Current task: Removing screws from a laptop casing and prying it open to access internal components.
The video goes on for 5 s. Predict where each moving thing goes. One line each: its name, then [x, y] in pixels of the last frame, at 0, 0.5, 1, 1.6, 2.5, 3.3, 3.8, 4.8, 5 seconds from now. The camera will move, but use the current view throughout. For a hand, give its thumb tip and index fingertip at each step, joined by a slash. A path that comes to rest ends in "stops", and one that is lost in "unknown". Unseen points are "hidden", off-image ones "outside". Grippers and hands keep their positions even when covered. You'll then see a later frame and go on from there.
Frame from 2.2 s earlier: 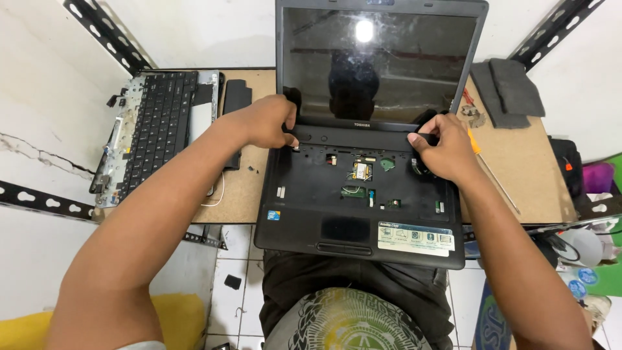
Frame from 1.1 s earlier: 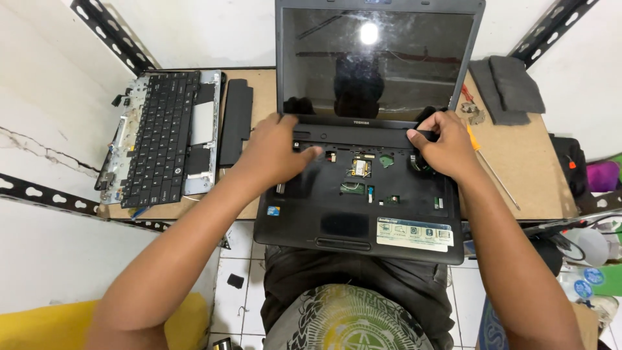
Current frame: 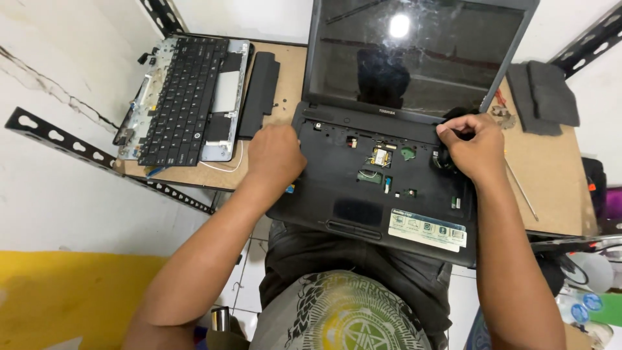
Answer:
left hand: [294, 138]/[286, 147] [300, 130]/[283, 142] [317, 126]/[288, 138] [313, 139]/[281, 138] [303, 139]/[278, 140] [300, 134]/[282, 138] [285, 139]/[285, 157] [279, 150]/[284, 154] [276, 147]/[285, 155]
right hand: [440, 130]/[444, 125] [443, 128]/[445, 118] [442, 127]/[442, 120] [328, 128]/[322, 114] [279, 141]/[283, 128] [291, 141]/[289, 122] [291, 139]/[288, 123] [283, 155]/[282, 129] [276, 161]/[281, 128]

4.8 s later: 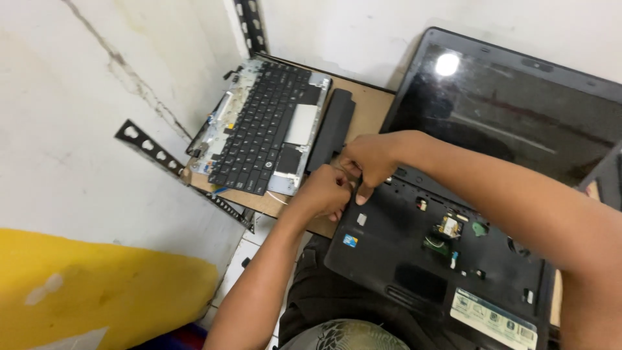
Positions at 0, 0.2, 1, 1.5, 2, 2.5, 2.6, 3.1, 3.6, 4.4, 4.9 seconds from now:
left hand: [349, 193]/[351, 197] [347, 190]/[352, 199] [351, 184]/[355, 185] [353, 185]/[358, 190] [386, 179]/[365, 160] [386, 162]/[374, 148] [386, 159]/[376, 151] [393, 147]/[384, 151] [391, 142]/[379, 148] [391, 146]/[380, 151] [394, 151]/[381, 154]
right hand: [356, 203]/[361, 177] [350, 208]/[362, 177] [350, 207]/[365, 178] [356, 194]/[358, 172] [388, 174]/[392, 156] [392, 171]/[394, 156] [390, 172]/[395, 157] [395, 177]/[391, 149] [386, 179]/[388, 152] [386, 174]/[384, 152] [380, 184]/[386, 163]

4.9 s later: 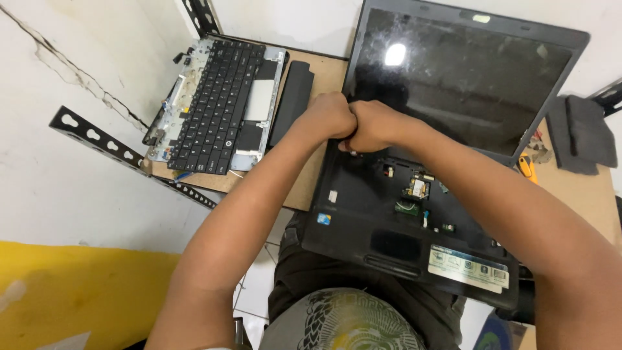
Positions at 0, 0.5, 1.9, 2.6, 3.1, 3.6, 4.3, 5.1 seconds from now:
black Toshiba laptop: [426, 162] [425, 159] [432, 161] [426, 170] [375, 156] [403, 188] [411, 188] [415, 184]
left hand: [352, 115]/[341, 120] [348, 122]/[333, 125] [348, 95]/[350, 101] [344, 95]/[346, 112] [291, 125]/[287, 149] [347, 182]/[340, 158] [377, 210]/[370, 176] [389, 217]/[383, 183]
right hand: [338, 147]/[345, 127] [321, 145]/[344, 142] [335, 138]/[356, 131] [383, 135]/[387, 123] [358, 317]/[361, 242] [431, 306]/[438, 276] [417, 294]/[412, 268] [456, 295]/[426, 288]

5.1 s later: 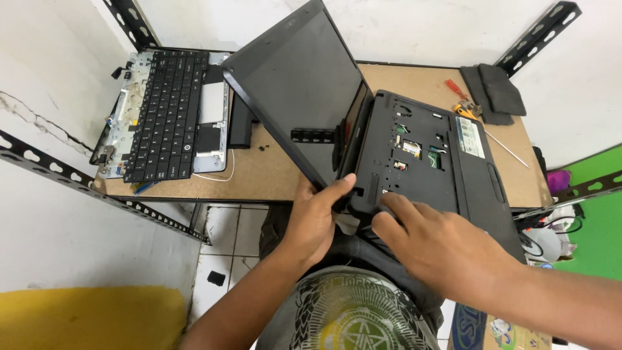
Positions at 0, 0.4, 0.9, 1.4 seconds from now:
left hand: [353, 177]/[342, 152] [369, 206]/[351, 162] [370, 206]/[353, 168] [367, 206]/[353, 162]
right hand: [423, 236]/[397, 235] [413, 218]/[391, 220] [382, 215]/[385, 200] [391, 211]/[391, 211]

